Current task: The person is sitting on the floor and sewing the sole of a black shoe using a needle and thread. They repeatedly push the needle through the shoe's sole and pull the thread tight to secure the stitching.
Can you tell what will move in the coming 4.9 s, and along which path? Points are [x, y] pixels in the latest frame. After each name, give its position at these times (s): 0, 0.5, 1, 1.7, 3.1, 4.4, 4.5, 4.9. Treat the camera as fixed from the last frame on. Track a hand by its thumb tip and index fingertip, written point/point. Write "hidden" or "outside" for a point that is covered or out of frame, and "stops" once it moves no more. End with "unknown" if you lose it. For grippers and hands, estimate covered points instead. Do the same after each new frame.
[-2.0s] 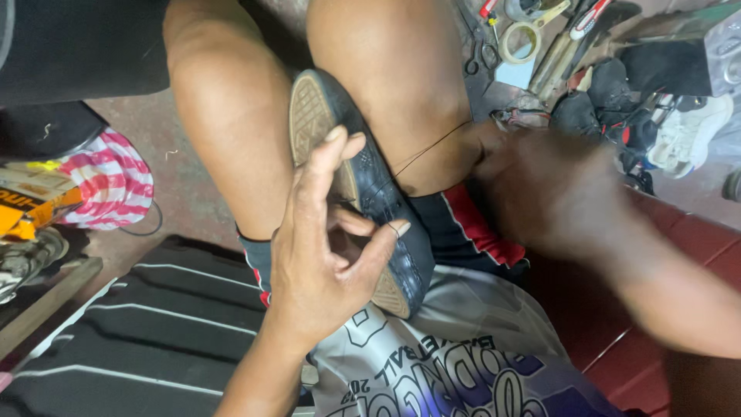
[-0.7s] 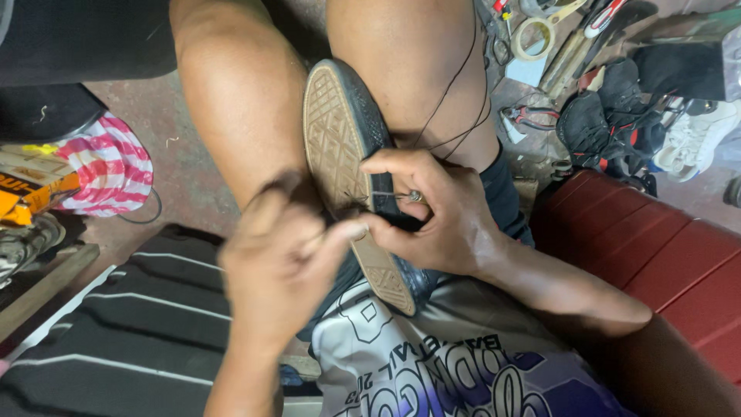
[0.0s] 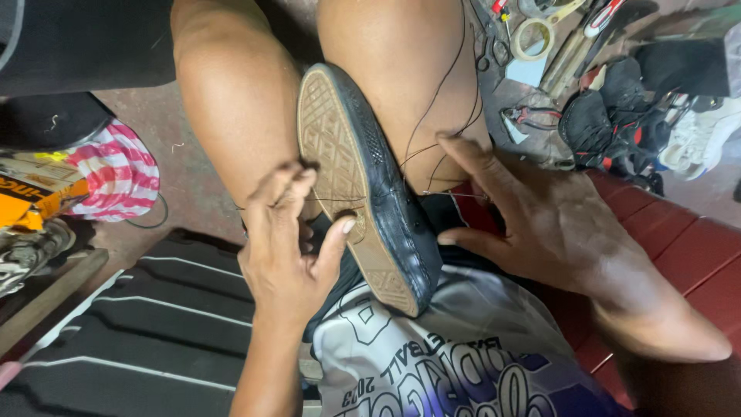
stitching awl needle: [463, 196] [413, 187] [422, 203] [485, 186] [390, 197] [392, 190] [388, 191] [392, 197]
black thread: [435, 104] [441, 105] [450, 104] [474, 83] [467, 127] [467, 127] [467, 127] [409, 163]
left hand: [352, 214]/[306, 174] [355, 210]/[328, 234] [278, 212]/[286, 235] [361, 207]/[333, 195] [385, 216]/[339, 166] [368, 210]/[341, 161] [368, 209]/[341, 161] [348, 227]/[306, 184]
right hand: [436, 243]/[444, 135] [369, 244]/[397, 145] [401, 230]/[428, 207] [442, 198]/[454, 205] [431, 212]/[405, 190] [413, 192]/[403, 188] [403, 193]/[403, 191] [400, 202]/[413, 194]

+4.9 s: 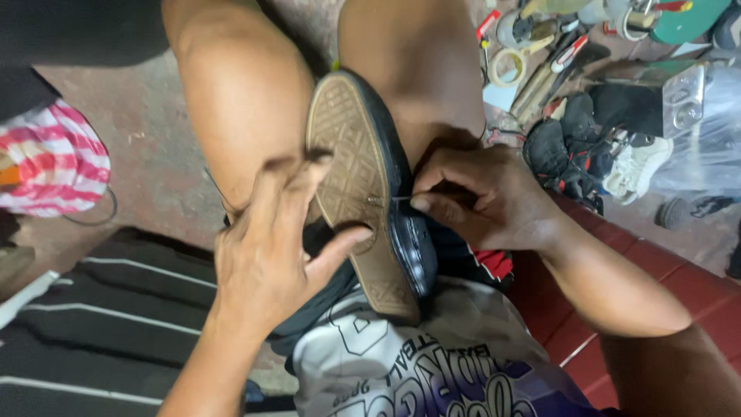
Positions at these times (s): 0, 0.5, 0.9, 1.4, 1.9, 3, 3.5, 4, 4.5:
black shoe with tan sole: [373, 195] [378, 195] [388, 190] [389, 191] [380, 187] [403, 183] [393, 183] [397, 181] [391, 200]
stitching awl needle: [403, 199] [401, 195] [404, 193] [407, 193] hidden [482, 201] [478, 198] [474, 194] [469, 189]
black thread: [424, 165] [357, 199] [272, 201] [270, 201] [361, 187] [457, 177] [441, 129] [434, 137] [427, 173]
left hand: [355, 227]/[318, 179] [309, 194]/[324, 192] [359, 198]/[361, 190] [357, 204]/[341, 176] [400, 212]/[352, 174] [379, 214]/[381, 157] [421, 227]/[370, 113] [421, 222]/[368, 107] [350, 221]/[329, 156]
right hand: [412, 204]/[423, 197] [417, 200]/[419, 192] [419, 199]/[421, 191] [411, 203]/[435, 192] [422, 189]/[470, 188] [449, 214]/[450, 210] [515, 112]/[530, 92] [609, 141]/[597, 128] [490, 181]/[452, 153]

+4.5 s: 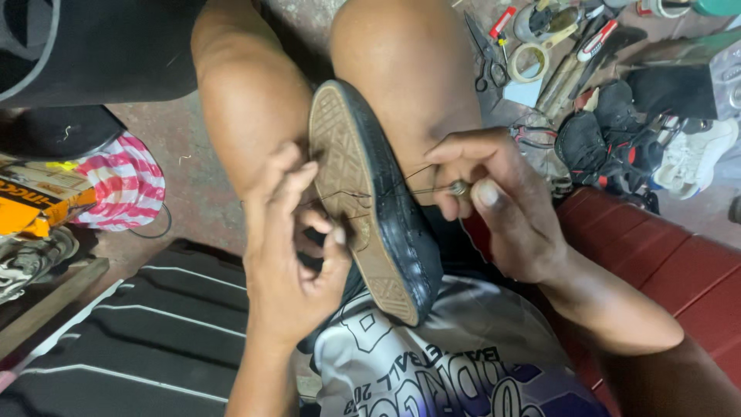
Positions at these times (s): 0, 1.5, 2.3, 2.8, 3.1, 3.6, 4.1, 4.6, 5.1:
stitching awl needle: [449, 188] [451, 200] [413, 191] [489, 177] [497, 161] [510, 133] [457, 179] [468, 177] [449, 182]
black thread: [415, 174] [434, 170] [352, 207] [426, 195] [457, 135] [268, 192] [307, 196] [326, 274] [329, 224]
left hand: [342, 224]/[314, 163] [349, 202]/[335, 188] [346, 184]/[321, 222] [360, 203]/[324, 187] [363, 207]/[314, 218] [182, 188]/[172, 203] [263, 259]/[266, 246] [278, 312]/[293, 288] [273, 309]/[289, 290]
right hand: [468, 178]/[432, 153] [418, 257]/[434, 130] [378, 234]/[396, 143] [447, 186]/[452, 198] [373, 209]/[390, 221] [545, 149]/[489, 164] [477, 189]/[452, 194] [481, 185]/[453, 190] [465, 190]/[439, 197]

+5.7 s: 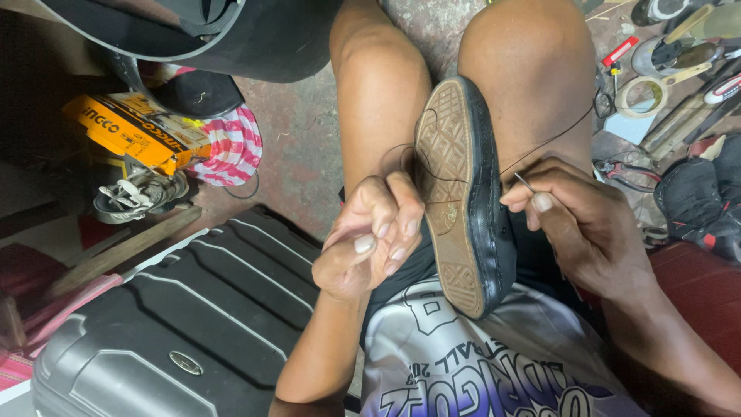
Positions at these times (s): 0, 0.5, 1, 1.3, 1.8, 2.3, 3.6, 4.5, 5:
stitching awl needle: [526, 184] [520, 180] [520, 177] [519, 177] [516, 171] [485, 187] [485, 186] [483, 190] [527, 197]
black thread: [426, 168] [426, 168] [426, 168] [426, 168] [426, 168] [426, 168] [426, 168] [429, 182] [410, 200]
left hand: [363, 243]/[379, 229] [361, 234]/[369, 219] [350, 208]/[356, 198] [373, 203]/[366, 197] [371, 203]/[371, 192] [448, 201]/[436, 171] [466, 196]/[456, 161] [452, 221]/[404, 156] [371, 192]/[366, 191]
right hand: [537, 195]/[514, 198] [531, 190]/[509, 194] [529, 187]/[506, 188] [529, 186]/[507, 188] [525, 185]/[503, 186] [518, 202]/[502, 178] [521, 216]/[500, 180] [506, 197]/[504, 187] [510, 192]/[507, 187]

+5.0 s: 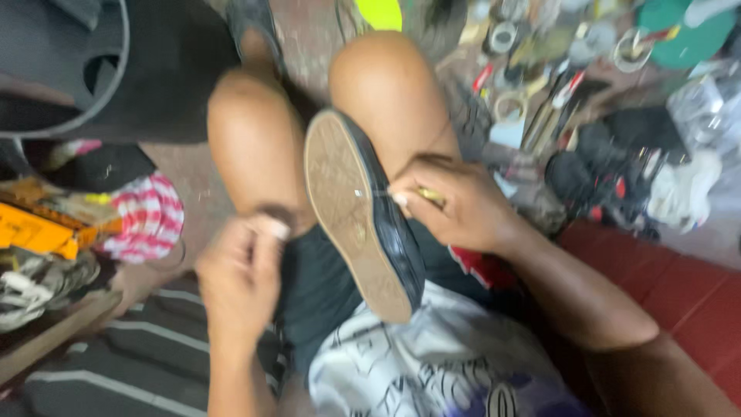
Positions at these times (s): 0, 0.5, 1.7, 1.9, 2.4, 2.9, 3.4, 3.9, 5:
black shoe with tan sole: [365, 217] [361, 217] [371, 208] [369, 204] [365, 199] [365, 194] [375, 190] [382, 188] [382, 186]
stitching awl needle: [415, 195] [408, 201] [379, 207] [379, 202] [383, 199] [402, 204] [420, 209] [442, 215] [399, 221]
black thread: [318, 220] [351, 217] [450, 144] [447, 143] [441, 145] [428, 168] [437, 152] [424, 201] [455, 150]
left hand: [274, 220]/[269, 220] [342, 228]/[329, 213] [341, 213]/[345, 207] [354, 214]/[347, 205] [356, 217]/[341, 201] [390, 219]/[336, 184] [403, 212]/[398, 200] [394, 223]/[388, 157] [391, 222]/[363, 151]
right hand: [399, 193]/[395, 189] [405, 207]/[396, 199] [411, 219]/[395, 203] [406, 212]/[393, 196] [384, 209]/[414, 202] [438, 196]/[482, 194] [423, 237]/[447, 210] [422, 229]/[421, 219] [427, 205]/[412, 172]

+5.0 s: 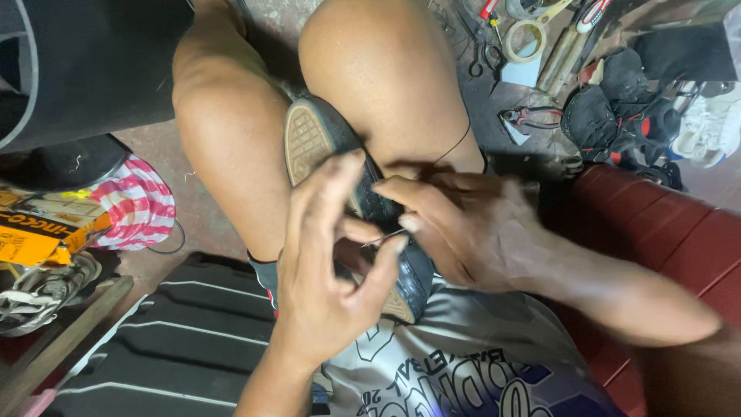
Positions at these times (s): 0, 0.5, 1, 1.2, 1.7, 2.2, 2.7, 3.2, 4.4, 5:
black shoe with tan sole: [364, 208] [357, 216] [350, 216] [352, 216] [353, 217] [358, 216] [357, 216] [362, 214] [366, 213] [370, 209]
stitching awl needle: [391, 235] [414, 215] [397, 218] [398, 218] [403, 219] [438, 228] [391, 205] [469, 183] [385, 213] [375, 210]
black thread: [452, 148] [358, 214] [358, 219] [350, 225] [295, 236] [443, 161] [456, 147] [448, 124] [445, 140] [445, 140]
left hand: [381, 243]/[335, 172] [343, 224]/[325, 217] [328, 241]/[315, 230] [309, 257]/[312, 256] [268, 232]/[237, 271] [307, 234]/[294, 226] [329, 219]/[299, 234] [354, 234]/[323, 221] [354, 248]/[303, 212] [383, 233]/[334, 183]
right hand: [423, 212]/[402, 177] [398, 243]/[387, 181] [363, 247]/[362, 181] [362, 244]/[360, 177] [362, 239]/[359, 181] [408, 272]/[409, 153] [372, 259]/[380, 167] [436, 203]/[448, 223] [429, 220]/[409, 199] [417, 219]/[390, 200]

